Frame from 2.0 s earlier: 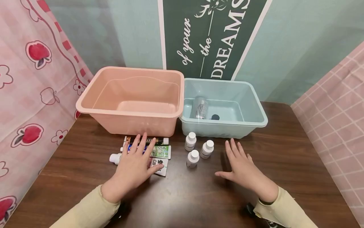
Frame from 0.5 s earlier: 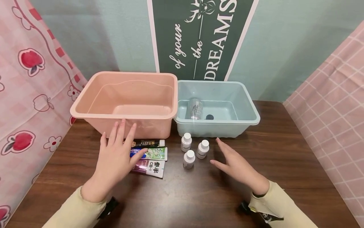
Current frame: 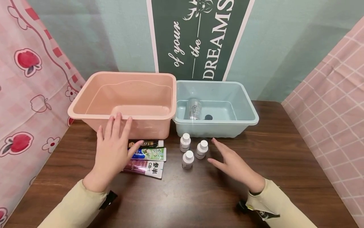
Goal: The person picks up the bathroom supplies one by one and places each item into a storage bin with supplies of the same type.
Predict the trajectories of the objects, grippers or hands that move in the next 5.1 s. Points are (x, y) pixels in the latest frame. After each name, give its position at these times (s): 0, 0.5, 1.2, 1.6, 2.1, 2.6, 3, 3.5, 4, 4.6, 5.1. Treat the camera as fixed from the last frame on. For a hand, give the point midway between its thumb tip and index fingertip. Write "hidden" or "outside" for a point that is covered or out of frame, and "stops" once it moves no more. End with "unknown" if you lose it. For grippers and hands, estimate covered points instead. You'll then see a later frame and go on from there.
left hand: (138, 131) (136, 128) (135, 124) stops
right hand: (215, 150) (213, 148) (207, 144) (205, 146) (204, 148) (203, 149) (204, 149) stops

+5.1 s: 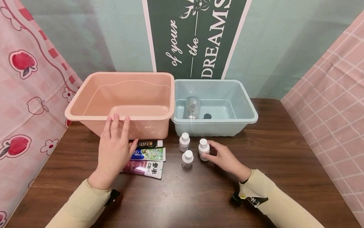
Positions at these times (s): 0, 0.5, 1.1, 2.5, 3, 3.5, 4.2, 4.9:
small white pill bottle: (204, 149) (206, 148) (206, 151) (213, 151) (216, 149) (218, 147) (224, 140) (224, 136)
right hand: (207, 151) (208, 149) (211, 152) (220, 149) (224, 149) (228, 147) (232, 142) (232, 138)

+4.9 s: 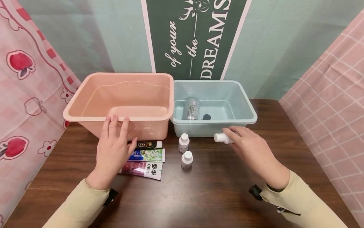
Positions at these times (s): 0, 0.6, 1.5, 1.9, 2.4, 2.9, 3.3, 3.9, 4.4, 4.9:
small white pill bottle: (224, 137) (227, 133) (229, 127) (231, 123) (232, 119) (233, 114) (230, 112) (226, 107) (224, 103) (223, 100)
right hand: (232, 139) (236, 135) (238, 128) (240, 125) (239, 121) (241, 116) (237, 114) (233, 110) (231, 106) (230, 103)

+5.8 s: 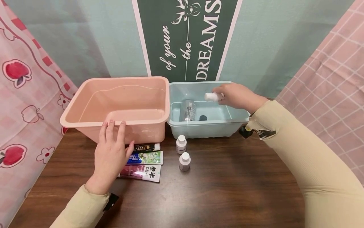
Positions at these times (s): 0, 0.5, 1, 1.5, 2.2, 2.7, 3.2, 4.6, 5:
small white pill bottle: (214, 96) (213, 92) (213, 90) (214, 90) (210, 92) (203, 96) (205, 94) (203, 96) (206, 93)
right hand: (221, 99) (221, 96) (219, 96) (219, 95) (217, 94) (215, 95) (217, 95) stops

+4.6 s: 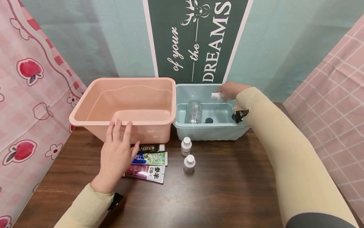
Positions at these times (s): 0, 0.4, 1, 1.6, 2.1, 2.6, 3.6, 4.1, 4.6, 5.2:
small white pill bottle: (219, 96) (220, 94) (219, 94) (220, 120) stops
right hand: (226, 96) (227, 96) (226, 96) (227, 94) (231, 96) (232, 96) (232, 103) (231, 108) (231, 112) (228, 113)

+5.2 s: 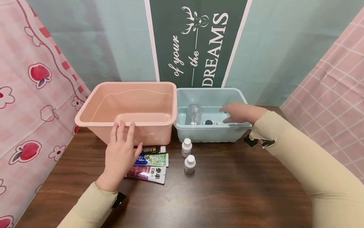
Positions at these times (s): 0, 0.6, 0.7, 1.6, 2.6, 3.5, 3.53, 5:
right hand: (226, 116) (226, 117) (226, 117) (236, 124) (233, 133) (229, 146) (229, 147) (226, 160)

